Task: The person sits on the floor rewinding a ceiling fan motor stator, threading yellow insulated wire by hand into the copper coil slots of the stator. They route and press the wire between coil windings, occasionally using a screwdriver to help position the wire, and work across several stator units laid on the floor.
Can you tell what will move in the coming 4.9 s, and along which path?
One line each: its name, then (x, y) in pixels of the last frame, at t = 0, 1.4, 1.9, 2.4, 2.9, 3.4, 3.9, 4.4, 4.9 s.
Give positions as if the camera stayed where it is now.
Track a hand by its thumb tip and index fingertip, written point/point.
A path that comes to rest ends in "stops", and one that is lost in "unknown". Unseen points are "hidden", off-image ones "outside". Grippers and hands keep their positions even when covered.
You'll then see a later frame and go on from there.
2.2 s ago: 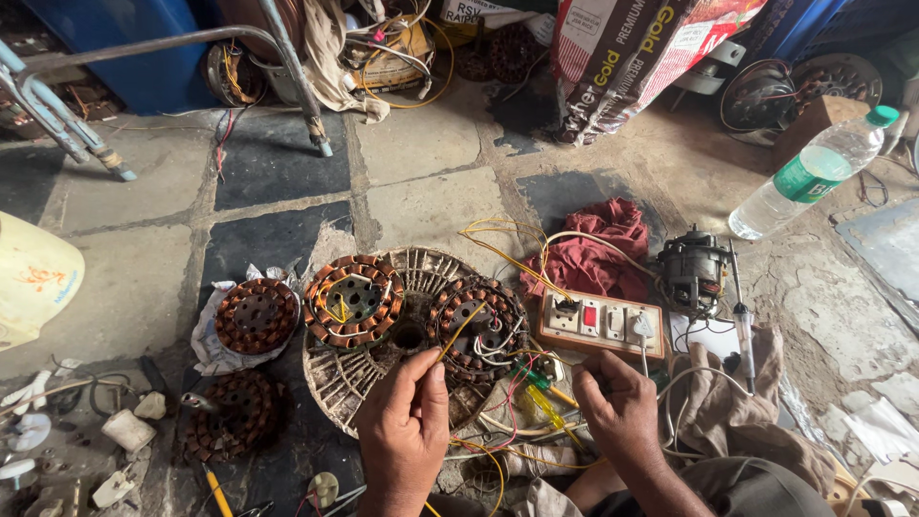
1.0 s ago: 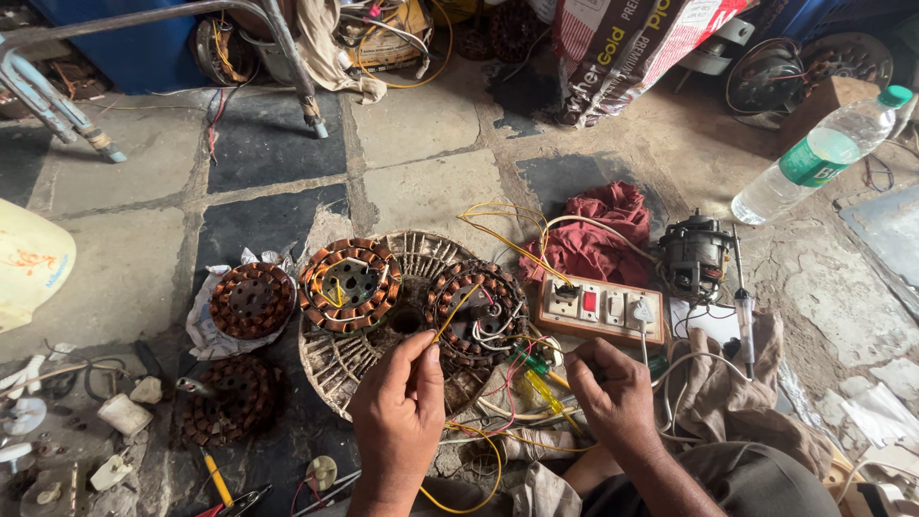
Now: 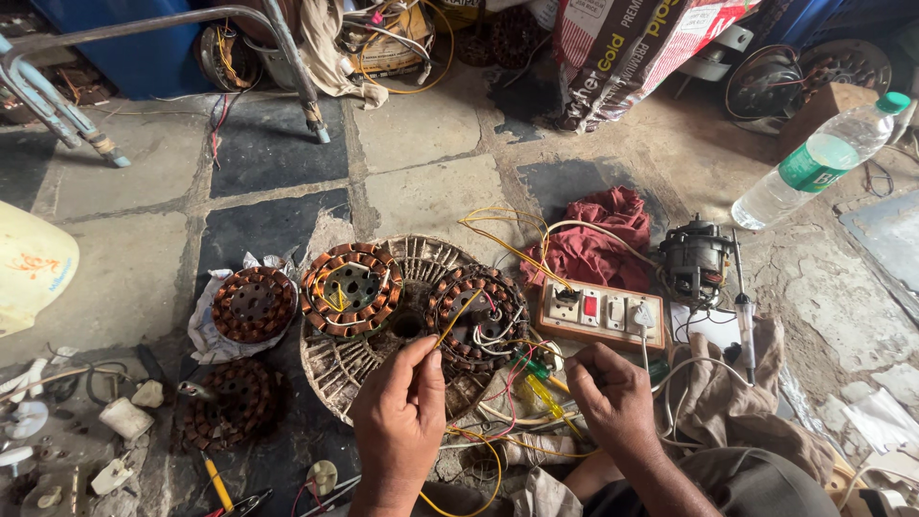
yellow insulated wire lead: (447, 330) (389, 380) (376, 310) (392, 322) (395, 326) (390, 323) stops
yellow insulated wire lead: (553, 352) (403, 378) (387, 305) (402, 316) (406, 320) (399, 318) stops
yellow-handled screwdriver: (547, 398) (547, 398) (542, 385) (577, 349) (570, 338) (606, 449) (635, 472) (623, 485) (592, 463)
left hand: (435, 355)/(429, 340) (413, 409)/(417, 394) (392, 331)/(397, 320) (408, 342)/(413, 321) (407, 346)/(414, 323) (401, 342)/(410, 324) stops
right hand: (572, 365)/(572, 373) (548, 418)/(543, 402) (561, 409)/(564, 396) (553, 356)/(551, 343) (535, 349)/(543, 340) (662, 456)/(606, 408) (636, 409)/(609, 426) (604, 421)/(596, 384) (573, 418)/(559, 364)

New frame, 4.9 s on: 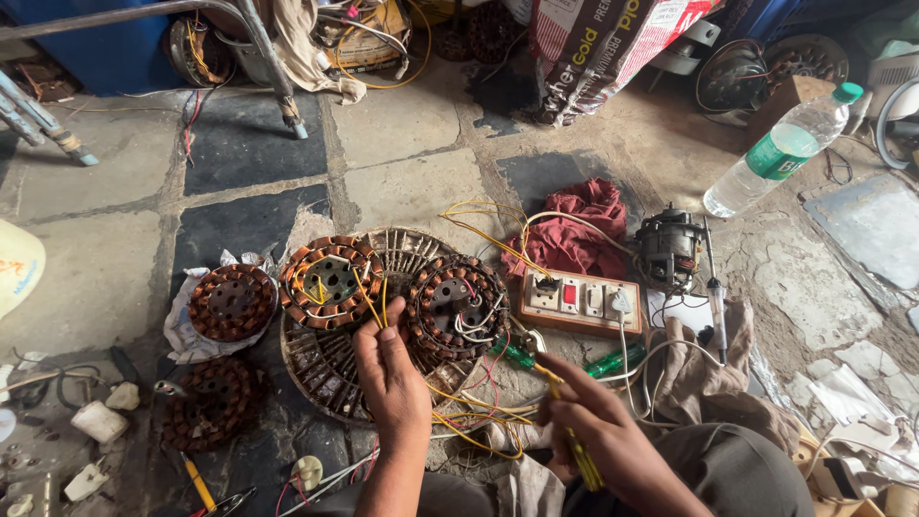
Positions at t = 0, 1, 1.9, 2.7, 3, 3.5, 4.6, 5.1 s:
yellow-handled screwdriver: (573, 442) (506, 367) (553, 376) (581, 345) (563, 358) (552, 329) (546, 329) (542, 329)
right hand: (555, 404)/(542, 353) (500, 377)/(494, 316) (556, 362)/(548, 312) (541, 335)/(544, 337) (511, 350)/(523, 354) (503, 336)/(519, 339) (495, 340)/(502, 338) (493, 342)/(499, 338)

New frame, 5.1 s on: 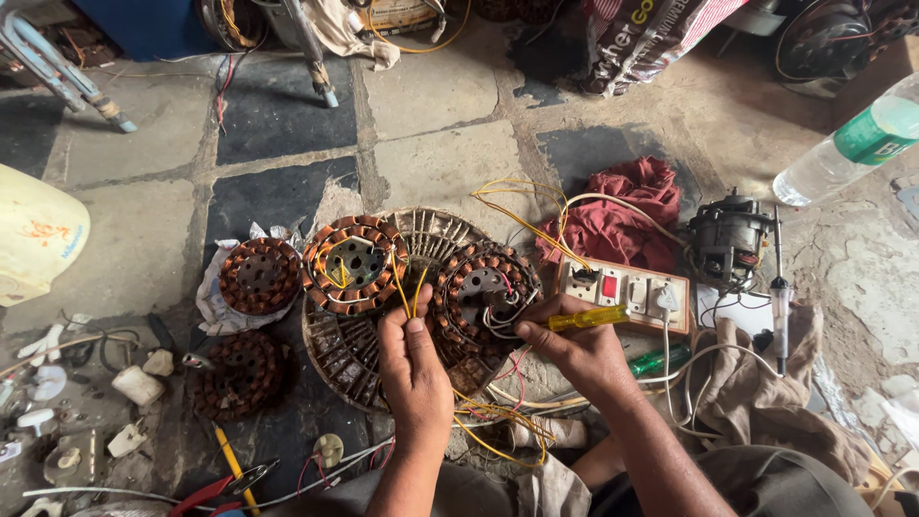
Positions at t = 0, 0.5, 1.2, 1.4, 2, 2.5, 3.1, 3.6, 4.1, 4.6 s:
yellow insulated wire lead: (405, 302) (403, 301) (406, 303) (402, 301) (403, 302) (403, 324) (448, 319) (450, 315) (445, 301) (445, 298)
yellow insulated wire lead: (416, 297) (416, 296) (419, 299) (416, 297) (416, 298) (422, 317) (579, 327) (556, 315) (558, 315) (531, 320)
yellow-handled screwdriver: (576, 320) (575, 322) (573, 323) (578, 325) (578, 324) (596, 388) (588, 393) stops
left hand: (415, 322)/(425, 301) (414, 321)/(423, 303) (416, 324)/(426, 304) (414, 322)/(424, 302) (413, 324)/(423, 306) (411, 355)/(426, 347) (434, 361)/(435, 341) (433, 337)/(435, 314) (429, 326)/(428, 307) (430, 323)/(428, 306)
right hand: (522, 330)/(528, 326) (521, 334)/(526, 327) (525, 339)/(533, 332) (524, 337)/(531, 330) (522, 335)/(528, 332) (536, 390)/(528, 385) (586, 355)/(576, 340) (593, 331)/(578, 317) (592, 334)/(577, 320) (569, 343)/(557, 323)

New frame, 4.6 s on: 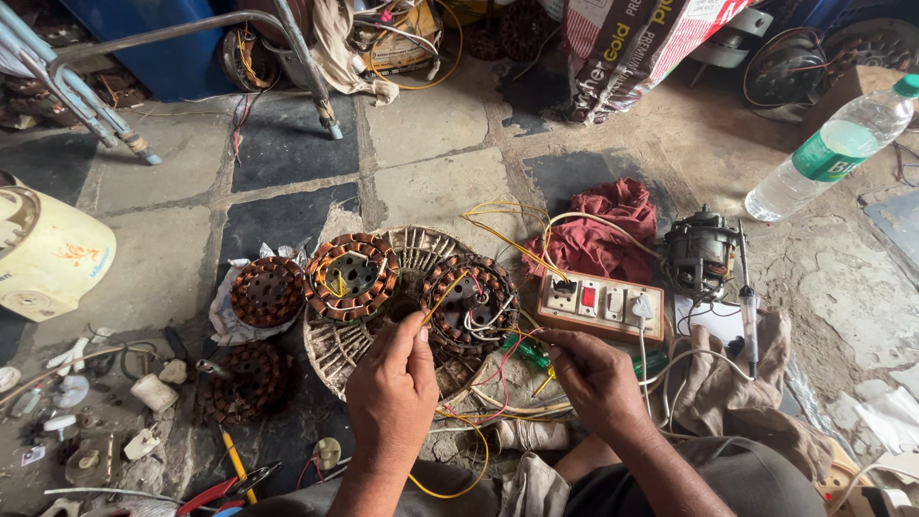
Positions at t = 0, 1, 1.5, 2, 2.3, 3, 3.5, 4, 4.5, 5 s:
yellow insulated wire lead: (435, 309) (435, 309) (439, 313) (449, 315) (455, 327) (443, 345) stops
yellow insulated wire lead: (520, 332) (524, 340) (526, 340) (525, 339) (526, 339) (526, 339) (525, 338) (516, 358) (519, 353) (524, 341)
left hand: (422, 332)/(420, 316) (423, 333)/(421, 316) (428, 336)/(426, 318) (434, 338)/(433, 317) (435, 351)/(436, 330) (424, 367)/(426, 348) stops
right hand: (556, 352)/(545, 334) (557, 364)/(545, 342) (558, 364)/(547, 343) (557, 365)/(544, 341) (556, 365)/(545, 341) (557, 363)/(544, 340) (556, 361)/(547, 341) (550, 388)/(535, 364) (552, 379)/(538, 356) (553, 371)/(544, 348)

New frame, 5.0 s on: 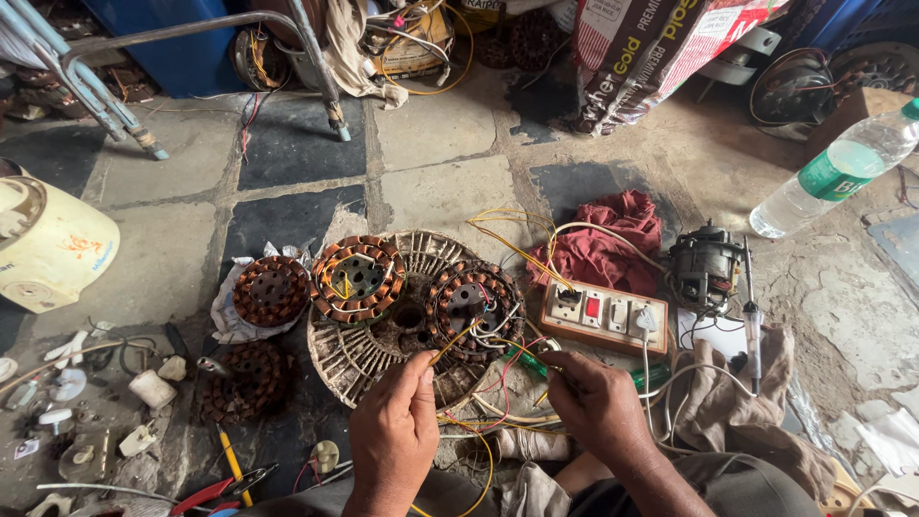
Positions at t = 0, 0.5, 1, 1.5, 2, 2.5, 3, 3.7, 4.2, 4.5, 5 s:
yellow insulated wire lead: (444, 349) (449, 350) (442, 343) (444, 318) (442, 321) (467, 326) (453, 324) (450, 352) stops
left hand: (427, 371)/(427, 353) (430, 370)/(431, 351) (422, 366)/(422, 347) (432, 342)/(429, 324) (432, 349)/(430, 329) (446, 352)/(450, 332) (441, 350)/(441, 329) (433, 376)/(434, 356) stops

